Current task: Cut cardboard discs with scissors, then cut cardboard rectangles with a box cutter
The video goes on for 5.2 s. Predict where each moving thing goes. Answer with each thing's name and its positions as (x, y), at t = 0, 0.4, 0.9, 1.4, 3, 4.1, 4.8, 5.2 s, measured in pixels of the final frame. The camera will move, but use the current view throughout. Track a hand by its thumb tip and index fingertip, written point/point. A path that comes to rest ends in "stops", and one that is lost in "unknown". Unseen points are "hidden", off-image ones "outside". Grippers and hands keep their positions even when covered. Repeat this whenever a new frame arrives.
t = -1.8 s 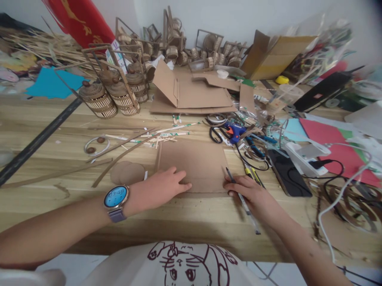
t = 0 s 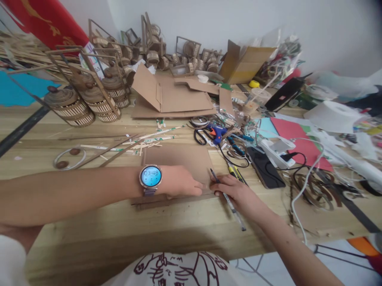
black and clear pen: (227, 199) (264, 207) (229, 216) (225, 215) (238, 215) (164, 222) (199, 215) (182, 223)
long straight cardboard strip: (182, 195) (183, 196) (182, 195) (183, 195) (185, 191) stops
left hand: (175, 190)/(191, 200) (169, 187)/(188, 199) (168, 195)/(187, 197) (170, 192)/(192, 198) (145, 187)/(174, 202) (153, 191)/(179, 203) (145, 189)/(178, 202) (146, 188)/(177, 202)
right hand: (219, 188)/(208, 192) (242, 195)/(228, 187) (202, 202)/(198, 205) (199, 201)/(196, 205) (226, 195)/(217, 185) (145, 210)/(143, 213) (177, 203)/(178, 210) (160, 212)/(158, 217)

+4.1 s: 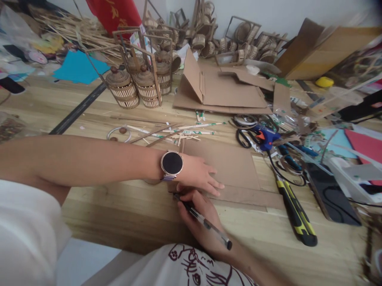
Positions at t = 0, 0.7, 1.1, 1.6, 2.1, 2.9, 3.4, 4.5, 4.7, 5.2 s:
black and clear pen: (203, 221) (247, 228) (226, 229) (203, 219) (260, 229) (295, 238) (284, 225) (269, 235) (264, 231) (333, 238)
left hand: (189, 184)/(216, 205) (180, 180)/(212, 203) (181, 179)/(212, 202) (189, 176)/(215, 190) (181, 179)/(214, 202) (195, 180)/(218, 203) (196, 180)/(227, 205) (194, 181)/(225, 206) (195, 181)/(227, 205) (194, 178)/(223, 206)
right hand: (183, 202)/(181, 204) (218, 205)/(218, 213) (200, 209)/(198, 214) (183, 202)/(181, 205) (224, 206)/(226, 214) (263, 205)/(253, 198) (257, 202)/(250, 201) (232, 210)/(231, 217) (229, 207)/(229, 214) (276, 210)/(276, 219)

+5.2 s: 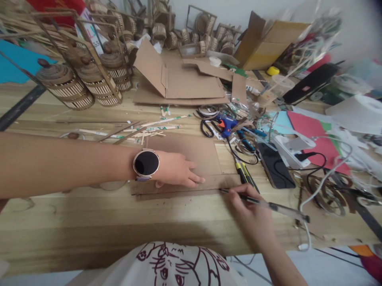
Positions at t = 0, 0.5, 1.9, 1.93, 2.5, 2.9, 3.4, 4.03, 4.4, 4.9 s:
black and clear pen: (264, 204) (244, 207) (230, 162) (228, 158) (186, 130) stops
long straight cardboard strip: (185, 188) (186, 188) (182, 151) (182, 150) (172, 150) stops
yellow and black box cutter: (246, 176) (246, 176) (246, 176) (246, 176) (250, 188) (263, 204) (256, 201) (248, 204) (245, 206) (238, 194)
left hand: (160, 175)/(190, 196) (162, 175)/(187, 194) (138, 196)/(156, 192) (141, 200)/(157, 195) (155, 211)/(162, 202) (168, 212)/(171, 202) (167, 210)/(172, 200) (159, 201)/(171, 197) (151, 193)/(170, 191) (155, 187)/(168, 185)
right hand: (231, 189)/(231, 198) (215, 192)/(215, 201) (222, 151)/(218, 146) (219, 148)/(216, 142) (238, 175)/(245, 173) (244, 193)/(247, 196) (247, 183)/(241, 187) (238, 189)/(235, 189) (235, 194)/(230, 186) (225, 191)/(218, 177)

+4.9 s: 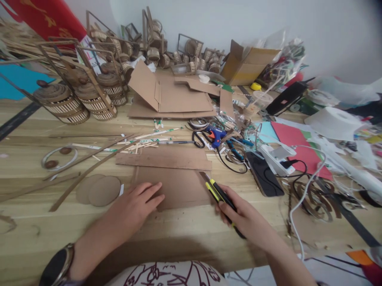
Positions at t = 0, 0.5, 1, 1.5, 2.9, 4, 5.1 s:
long straight cardboard strip: (165, 161) (166, 155) stops
yellow and black box cutter: (224, 204) (216, 177) (217, 185) (218, 200) (213, 210) (195, 214) (194, 216)
left hand: (147, 200)/(161, 197) (151, 183)/(157, 169) (153, 199)/(163, 186) (149, 196)/(161, 183) (149, 196)/(160, 183) (171, 195)/(174, 196) (170, 198)/(174, 202)
right hand: (216, 201)/(210, 188) (218, 181)/(208, 171) (220, 192)/(210, 182) (208, 189)/(204, 183) (205, 204)/(199, 191) (199, 225)/(184, 210) (199, 228)/(183, 213)

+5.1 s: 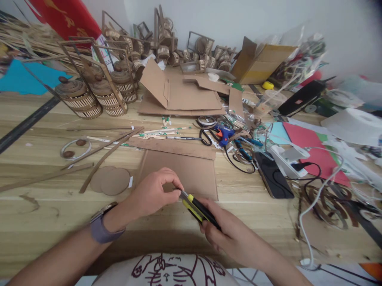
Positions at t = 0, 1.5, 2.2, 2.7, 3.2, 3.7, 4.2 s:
yellow and black box cutter: (199, 211) (217, 210) (214, 199) (192, 190) (189, 191) (187, 189) (235, 184)
left hand: (177, 192)/(180, 195) (164, 171)/(171, 169) (175, 176)/(176, 162) (176, 175)/(175, 164) (175, 174)/(175, 164) (177, 175)/(178, 159) (178, 176)/(178, 159)
right hand: (204, 222)/(189, 207) (208, 208)/(202, 195) (202, 194)/(204, 199) (191, 192)/(193, 191) (190, 192)/(192, 191) (192, 189)/(190, 188) (198, 187)/(191, 189)

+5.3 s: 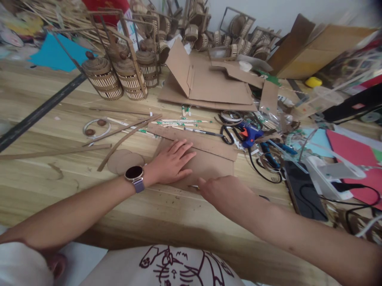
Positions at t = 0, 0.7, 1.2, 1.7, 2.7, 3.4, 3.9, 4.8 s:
yellow and black box cutter: (263, 198) (203, 190) (206, 191) (210, 193) (219, 197) (231, 201) (243, 205) (250, 208)
right hand: (216, 187)/(207, 190) (219, 190)/(211, 191) (222, 192)/(214, 192) (219, 193)/(216, 192) (231, 195)/(226, 195) (244, 199)/(233, 196) (247, 203)/(245, 202) (251, 204)/(253, 206)

